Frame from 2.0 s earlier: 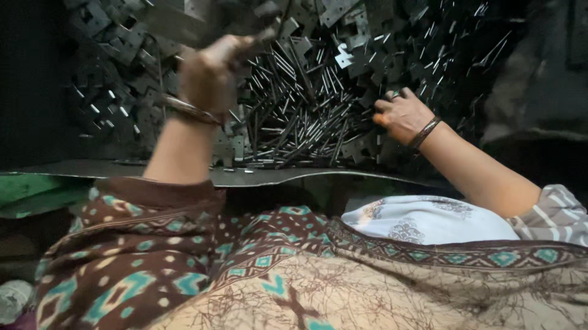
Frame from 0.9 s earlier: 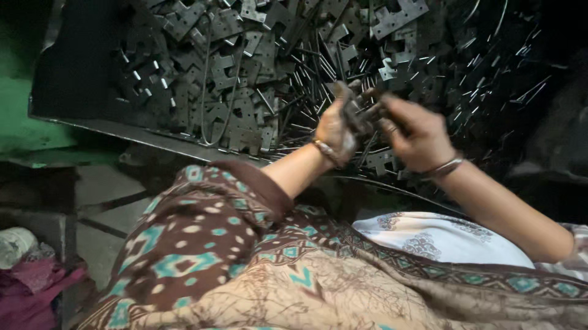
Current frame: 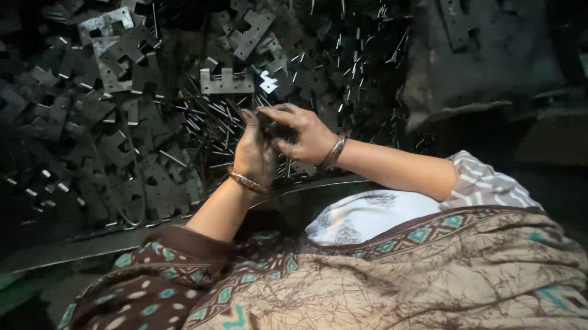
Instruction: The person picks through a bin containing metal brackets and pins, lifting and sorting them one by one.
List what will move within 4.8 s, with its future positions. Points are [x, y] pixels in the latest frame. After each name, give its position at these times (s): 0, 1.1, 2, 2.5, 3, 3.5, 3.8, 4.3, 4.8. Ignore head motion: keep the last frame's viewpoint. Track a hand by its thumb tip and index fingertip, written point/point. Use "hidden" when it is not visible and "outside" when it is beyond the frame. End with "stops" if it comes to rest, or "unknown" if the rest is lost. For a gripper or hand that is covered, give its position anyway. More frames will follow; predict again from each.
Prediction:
U-shaped wire rake: [119, 179] [119, 179] [119, 179] [119, 179] [119, 179] hidden hidden hidden [166, 110]
notched metal hinge plate: [269, 128] [386, 60] outside outside outside hidden hidden hidden hidden
notched metal hinge plate: [277, 128] [390, 63] outside outside outside hidden hidden hidden hidden
notched metal hinge plate: hidden [213, 70] [302, 113] outside [469, 107] hidden hidden hidden hidden
left hand: [245, 113]/[277, 110] [228, 97]/[228, 85] [279, 105]/[309, 104] [232, 151]/[268, 139] [119, 144]/[202, 112] [129, 180]/[204, 131] [218, 110]/[249, 74] [155, 106]/[99, 86] [147, 127]/[119, 108]
right hand: [281, 140]/[266, 107] [390, 53]/[387, 40] [311, 124]/[298, 97] [522, 29]/outside [270, 131]/[240, 92] [239, 195]/[194, 180] [224, 180]/[181, 162] [246, 152]/[214, 130] [264, 124]/[244, 108]

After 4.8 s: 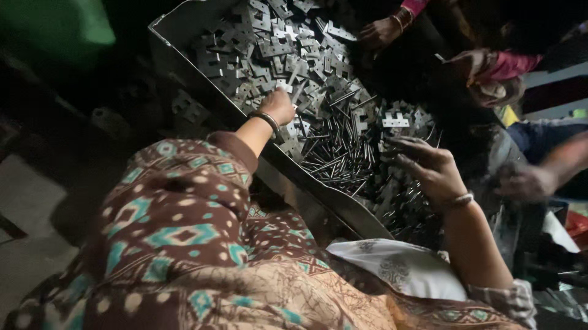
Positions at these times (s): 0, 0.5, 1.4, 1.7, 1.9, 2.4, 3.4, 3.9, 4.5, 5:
U-shaped wire rake: [292, 99] [357, 128] [368, 105] [364, 92] [359, 95] [360, 164] [345, 133] [383, 132] [395, 141] [356, 155]
left hand: [283, 97]/[278, 72] [356, 151]/[367, 140] [239, 60]/[226, 48] [239, 62]/[225, 52] [241, 61]/[225, 53] [238, 59]/[221, 51] [239, 65]/[222, 56] [235, 58]/[222, 46] [229, 61]/[212, 49] [230, 57]/[214, 44]
right hand: [399, 160]/[394, 142] [376, 132]/[362, 122] [367, 123]/[386, 95] [361, 108]/[381, 85] [358, 112]/[377, 89] [378, 180]/[375, 145] [359, 147]/[360, 133] [378, 164]/[381, 125] [402, 163]/[406, 127] [368, 175]/[353, 142]

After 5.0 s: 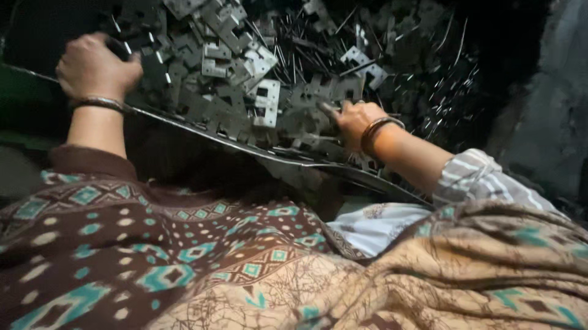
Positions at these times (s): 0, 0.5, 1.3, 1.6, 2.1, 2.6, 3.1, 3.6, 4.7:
U-shaped wire rake: [335, 115] [393, 102] [387, 106] [413, 110] [369, 100] [353, 160] [366, 76] [347, 128] [291, 35]
left hand: [137, 57]/[113, 50] [136, 56]/[115, 42] [135, 51]/[115, 49] [135, 54]/[117, 51] [128, 61]/[111, 49] [124, 60]/[105, 50] [129, 61]/[109, 49] [131, 65]/[109, 57] [88, 39]/[72, 34]
right hand: [350, 139]/[323, 104] [413, 124]/[395, 84] [407, 125]/[385, 86] [428, 143]/[430, 97] [375, 130]/[389, 79] [376, 185]/[368, 150] [363, 104]/[389, 64] [355, 152]/[360, 131] [299, 76]/[306, 20]

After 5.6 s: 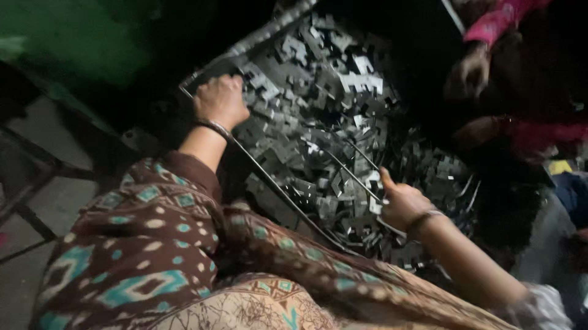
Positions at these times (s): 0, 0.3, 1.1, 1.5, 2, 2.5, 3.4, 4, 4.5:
U-shaped wire rake: [363, 174] [400, 199] [279, 130] [369, 202] [394, 198] [374, 201] [345, 173] stops
notched metal hinge plate: hidden hidden hidden hidden hidden hidden hidden [372, 185] [445, 183]
left hand: [237, 100]/[234, 89] [236, 93]/[223, 81] [218, 90]/[228, 76] [219, 83]/[222, 75] [204, 125]/[284, 124] [270, 223]/[311, 173] [346, 230]/[367, 197] [351, 193]/[363, 184] [419, 182]/[430, 174]
right hand: [383, 208]/[381, 166] [431, 237]/[424, 196] [303, 158]/[295, 130] [392, 229]/[390, 191] [409, 230]/[411, 197] [392, 236]/[398, 196] [520, 288]/[518, 263] [428, 253]/[436, 246] [431, 242]/[439, 245]

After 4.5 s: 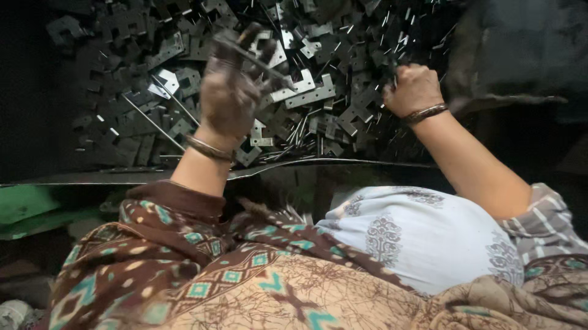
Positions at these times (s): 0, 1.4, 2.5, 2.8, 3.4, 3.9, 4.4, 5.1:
notched metal hinge plate: [250, 57] [369, 103] [519, 64] [564, 52] [564, 52] hidden hidden hidden
notched metal hinge plate: [294, 85] [268, 92] [291, 90] [287, 63] [365, 114] [363, 114] [390, 74] [498, 48]
notched metal hinge plate: hidden hidden hidden hidden [306, 124] [296, 107] [294, 100] [297, 82]
left hand: [264, 60]/[269, 35] [270, 76]/[285, 70] [290, 105]/[298, 82] [279, 66]/[280, 51] [297, 123]/[297, 121] [283, 115]/[284, 105] [289, 71]/[299, 66] [299, 96]/[300, 68]
right hand: [388, 86]/[400, 81] [370, 95]/[370, 73] [519, 41]/[528, 36] [383, 105]/[384, 77] [367, 131]/[354, 116] [372, 133]/[352, 120] [375, 92]/[380, 55] [550, 37]/[561, 16]

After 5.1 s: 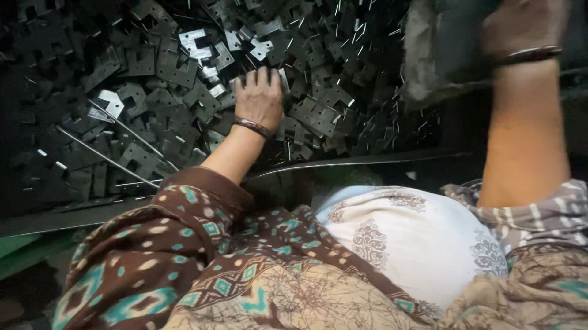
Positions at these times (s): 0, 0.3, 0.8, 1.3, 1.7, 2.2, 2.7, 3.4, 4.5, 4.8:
notched metal hinge plate: [446, 32] [506, 10] [506, 10] [506, 10] hidden hidden hidden hidden hidden hidden
notched metal hinge plate: [266, 84] [259, 48] [269, 88] [231, 67] [279, 130] [294, 80] [471, 7] [505, 14] hidden hidden
notched metal hinge plate: [314, 116] [314, 116] [317, 114] [332, 105] [327, 97] [325, 80] [475, 7] [518, 13] hidden hidden
notched metal hinge plate: hidden hidden hidden hidden hidden hidden [263, 94] [279, 99] [446, 32] hidden
notched metal hinge plate: hidden hidden hidden hidden hidden hidden hidden [354, 105] [450, 32] hidden
left hand: [274, 98]/[271, 70] [269, 73]/[273, 55] [271, 96]/[267, 80] [250, 69]/[249, 58] [262, 99]/[288, 93] [287, 72]/[301, 70] [267, 100]/[257, 82] [270, 102]/[270, 99] [295, 128]/[283, 108] [277, 129]/[273, 108]
right hand: [515, 13]/outside [376, 85]/[374, 59] [330, 132]/[334, 108] [357, 108]/[343, 91] [340, 83]/[339, 60] [338, 91]/[330, 60] [447, 24]/[447, 3] [350, 125]/[346, 95] [432, 47]/[437, 28] [508, 13]/[501, 7]

